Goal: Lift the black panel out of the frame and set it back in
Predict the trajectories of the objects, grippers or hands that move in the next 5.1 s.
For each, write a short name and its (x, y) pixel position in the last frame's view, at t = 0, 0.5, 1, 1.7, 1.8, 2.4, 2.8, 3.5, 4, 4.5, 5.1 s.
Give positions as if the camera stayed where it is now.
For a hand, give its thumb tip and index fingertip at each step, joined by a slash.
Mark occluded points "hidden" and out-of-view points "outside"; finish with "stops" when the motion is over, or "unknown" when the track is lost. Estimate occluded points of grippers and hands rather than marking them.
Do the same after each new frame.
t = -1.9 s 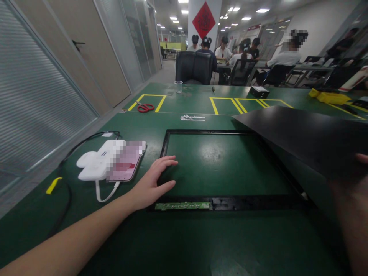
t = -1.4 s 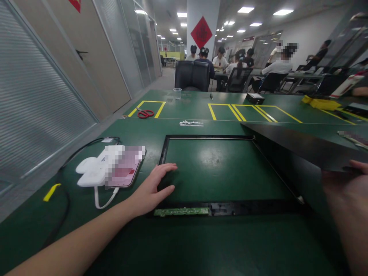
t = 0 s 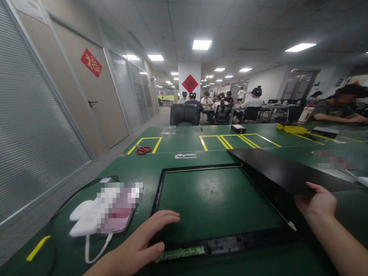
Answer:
black panel: (285, 169) (247, 173) (203, 197) (200, 196) (200, 195) (210, 196) stops
left hand: (163, 246)/(178, 221) (138, 190)/(163, 189) (142, 195)/(149, 186) (148, 191)/(149, 184) (147, 190)/(148, 184) (159, 202)/(159, 189) (160, 203)/(159, 191) stops
right hand: (302, 186)/(310, 182) (292, 184)/(292, 181) unknown

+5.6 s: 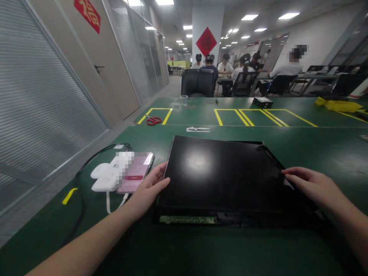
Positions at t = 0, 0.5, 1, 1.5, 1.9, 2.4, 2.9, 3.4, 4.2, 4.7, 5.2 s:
left hand: (172, 177)/(173, 162) (169, 183)/(170, 170) (170, 183)/(173, 170) (170, 184)/(174, 171) (170, 187)/(175, 172) (171, 186)/(172, 170) (166, 181)/(173, 168) (166, 178)/(169, 164) (172, 180)/(169, 164) (171, 173)/(176, 164) (170, 185)/(173, 162)
right hand: (286, 175)/(282, 175) (287, 174)/(282, 175) (287, 173)/(283, 175) (287, 173)/(283, 175) (287, 174)/(283, 175) (296, 173)/(291, 174) (287, 176)/(286, 179) stops

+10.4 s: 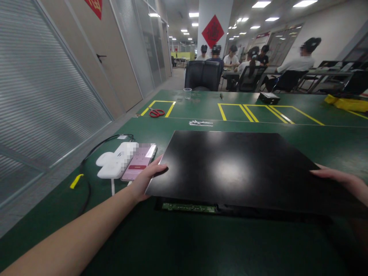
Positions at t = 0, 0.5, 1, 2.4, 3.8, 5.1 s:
black panel: (237, 167) (218, 162) (219, 163) (224, 165) stops
left hand: (168, 165)/(176, 151) (163, 164)/(173, 153) (165, 166)/(173, 153) (181, 169)/(179, 155) (177, 170)/(177, 153) (176, 170)/(177, 156)
right hand: (306, 172)/(308, 169) (298, 170)/(291, 160) (291, 168)/(290, 166) (295, 171)/(292, 173) (292, 171)/(290, 170) (291, 171)/(289, 170)

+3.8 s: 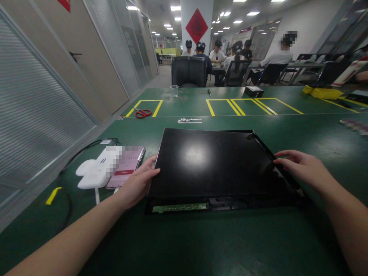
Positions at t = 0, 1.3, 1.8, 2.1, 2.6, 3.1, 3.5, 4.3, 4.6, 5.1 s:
left hand: (165, 172)/(166, 153) (164, 171)/(164, 157) (164, 175)/(165, 164) (164, 175)/(165, 164) (163, 176)/(165, 162) (162, 175)/(165, 159) (161, 173)/(163, 158) (159, 169)/(160, 153) (158, 168)/(157, 151) (162, 167)/(156, 154)

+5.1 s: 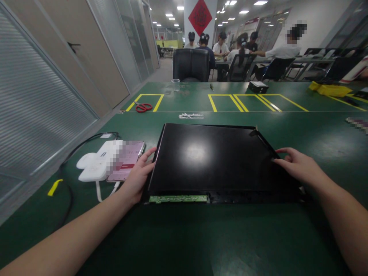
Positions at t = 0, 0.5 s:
left hand: (163, 161)/(157, 149) (162, 156)/(169, 151)

